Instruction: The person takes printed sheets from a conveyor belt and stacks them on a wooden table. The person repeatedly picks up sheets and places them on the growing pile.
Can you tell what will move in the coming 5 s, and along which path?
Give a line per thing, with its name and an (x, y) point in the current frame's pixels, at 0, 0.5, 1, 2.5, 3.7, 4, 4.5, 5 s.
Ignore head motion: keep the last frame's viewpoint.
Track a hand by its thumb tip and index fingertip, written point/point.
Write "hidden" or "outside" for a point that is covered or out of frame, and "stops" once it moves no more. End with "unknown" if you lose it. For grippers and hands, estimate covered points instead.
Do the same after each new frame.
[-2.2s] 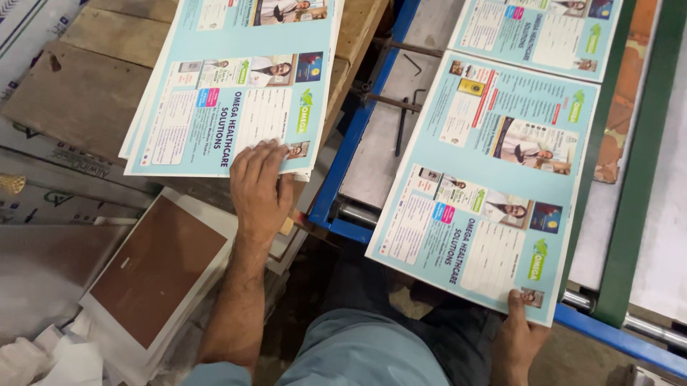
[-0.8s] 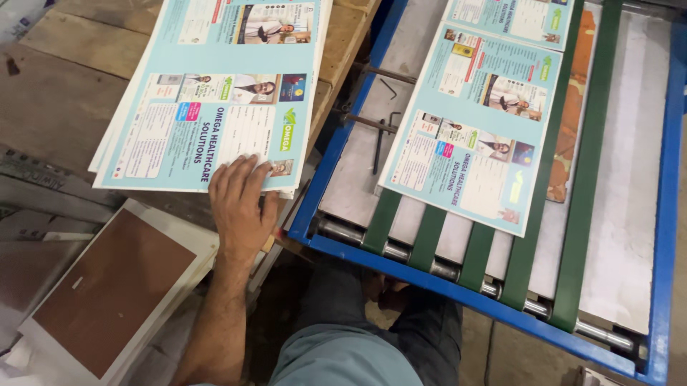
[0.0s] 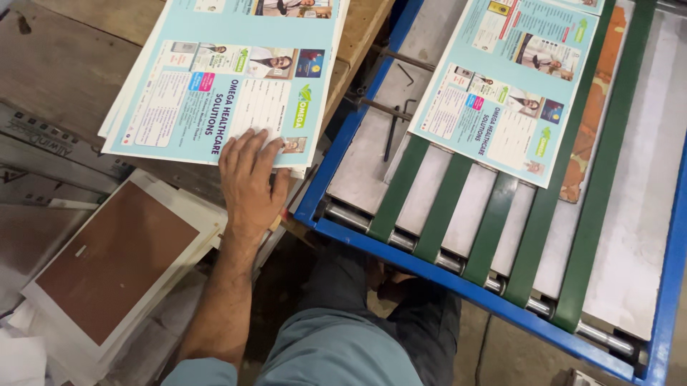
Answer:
light blue printed sheet: (242, 38) (234, 48) (367, 141) (491, 201) (576, 199) stops
light blue printed sheet: hidden hidden (197, 107) (197, 107) (345, 273) (447, 307) outside outside
left hand: (285, 166)/(278, 140) (259, 163)/(258, 141) (368, 316)/(367, 271) (268, 271)/(254, 241) outside outside/(284, 367) outside outside
right hand: (474, 343)/(474, 328) (451, 332)/(449, 313) (434, 269)/(439, 261) (518, 295)/(528, 280) outside/(434, 374) outside outside outside

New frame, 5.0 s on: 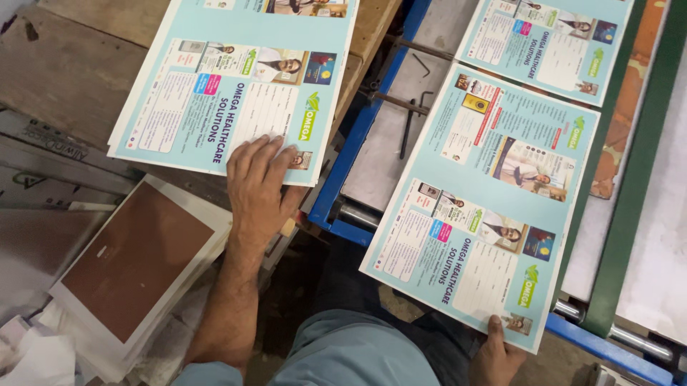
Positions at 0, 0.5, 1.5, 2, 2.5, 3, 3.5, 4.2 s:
light blue printed sheet: (488, 198) (494, 183) (535, 149) stops
light blue printed sheet: (252, 45) (252, 45) (252, 45) (213, 121) (355, 222) (507, 296) (478, 373) (468, 379)
left hand: (300, 178)/(292, 150) (296, 199)/(282, 170) (283, 259)/(260, 229) (223, 266)/(228, 241) outside/(369, 367) (253, 338)/(239, 306) (230, 376)/(217, 366) outside
right hand: (496, 318)/(506, 308) (512, 288)/(518, 276) (502, 340)/(489, 326) (487, 359)/(474, 339) (459, 363)/(458, 345) outside outside outside

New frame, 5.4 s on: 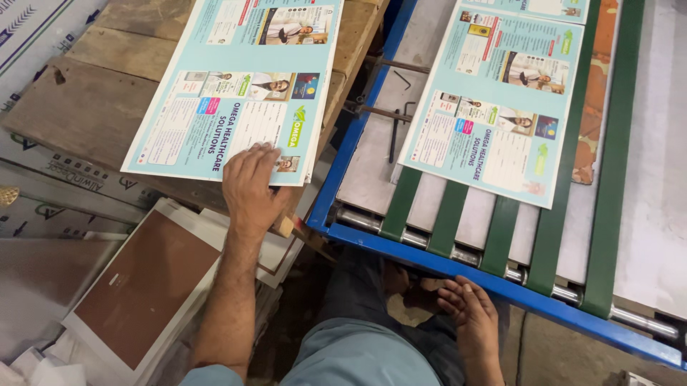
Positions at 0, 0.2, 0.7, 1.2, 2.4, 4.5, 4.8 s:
light blue printed sheet: (249, 62) (249, 62) (319, 131) (494, 219) (465, 277) (393, 311) (393, 311)
left hand: (287, 177)/(278, 148) (279, 190)/(273, 159) (373, 277)/(378, 249) (284, 244)/(268, 209) (238, 313)/(230, 305) outside outside
right hand: (470, 285)/(460, 277) (469, 293)/(459, 285) (416, 292)/(402, 268) (539, 324)/(548, 311) outside/(521, 371) outside outside

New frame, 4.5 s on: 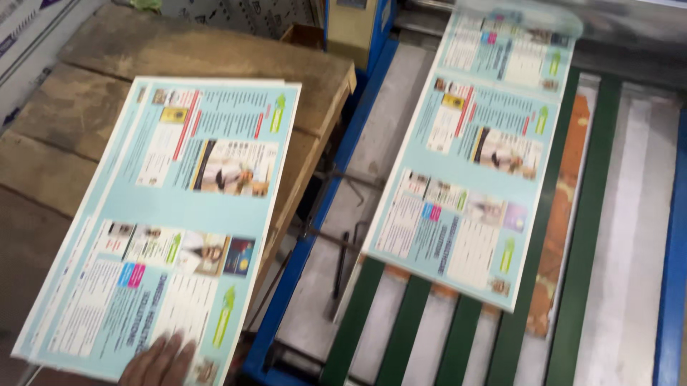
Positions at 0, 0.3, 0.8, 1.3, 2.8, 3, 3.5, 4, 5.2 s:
light blue printed sheet: (177, 214) (177, 214) (268, 306) outside outside stops
light blue printed sheet: hidden hidden (140, 322) (140, 322) (140, 322) (140, 322) (140, 322) (139, 332) outside
left hand: (188, 356)/(192, 331) (202, 358)/(196, 324) outside (239, 367)/(220, 337) (204, 345)/(193, 330) (218, 355)/(201, 338) (218, 360)/(197, 340) (205, 360)/(198, 344) outside/(238, 372)
right hand: (515, 353)/(566, 355) outside outside outside outside outside outside outside outside

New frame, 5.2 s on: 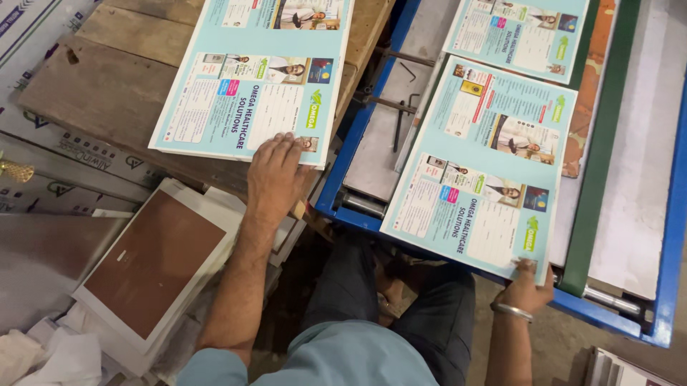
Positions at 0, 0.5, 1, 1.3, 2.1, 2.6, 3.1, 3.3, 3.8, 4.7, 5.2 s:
light blue printed sheet: (485, 161) (456, 122) (428, 22) stops
light blue printed sheet: (263, 48) (263, 48) (263, 48) (263, 48) (308, 62) (457, 133) (437, 160) (427, 164) (426, 131) (400, 29) (400, 29)
left hand: (315, 161)/(302, 133) (298, 153)/(292, 130) (285, 144)/(278, 126) (288, 144)/(280, 125) (358, 195)/(362, 177) (295, 143)/(285, 110) (288, 139)/(284, 118) (288, 145)/(283, 122) (289, 139)/(285, 123) (272, 130)/(268, 107) (258, 93)/(261, 79)
right hand: (532, 245)/(543, 235) (519, 190)/(522, 189) (494, 181)/(488, 175) (489, 179)/(481, 180) (383, 194)/(374, 181) (498, 218)/(511, 208) (482, 240)/(497, 234) (472, 246)/(485, 242) (481, 201)/(490, 195) (460, 209)/(459, 205) (413, 181)/(405, 176)

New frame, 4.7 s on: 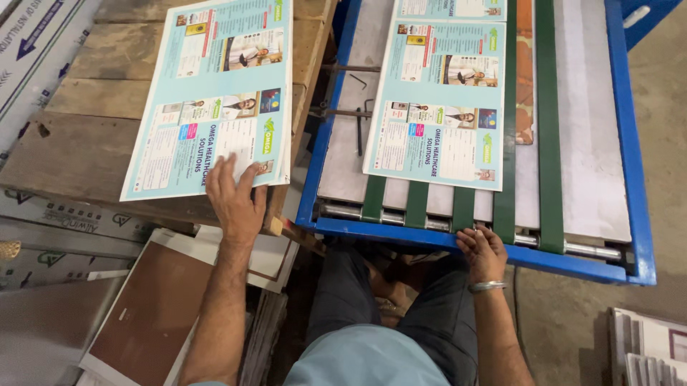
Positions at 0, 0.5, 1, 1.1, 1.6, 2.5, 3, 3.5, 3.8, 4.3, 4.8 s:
light blue printed sheet: (218, 86) (212, 91) (366, 114) (403, 116) (451, 143) (417, 149) (406, 81) stops
light blue printed sheet: hidden hidden (208, 90) (208, 90) (208, 90) (208, 90) (208, 90) (208, 90) (208, 90) (210, 99) (329, 130)
left hand: (267, 176)/(258, 154) (245, 143)/(245, 128) (329, 199)/(313, 162) (299, 182)/(286, 151) (292, 164)/(279, 151) (288, 167)/(269, 144) (290, 175)/(270, 155) (282, 177)/(261, 156) (283, 181)/(264, 157) (261, 161)/(261, 146) (370, 224)/(355, 189)
right hand: (478, 211)/(475, 205) (424, 194)/(413, 189) (452, 177)/(452, 168) (479, 179)/(484, 168) (502, 207)/(510, 198) (479, 219)/(480, 214) (482, 210)/(476, 208) (478, 219)/(476, 214) (481, 221)/(479, 216) (451, 214)/(445, 208) (442, 199)/(439, 190)

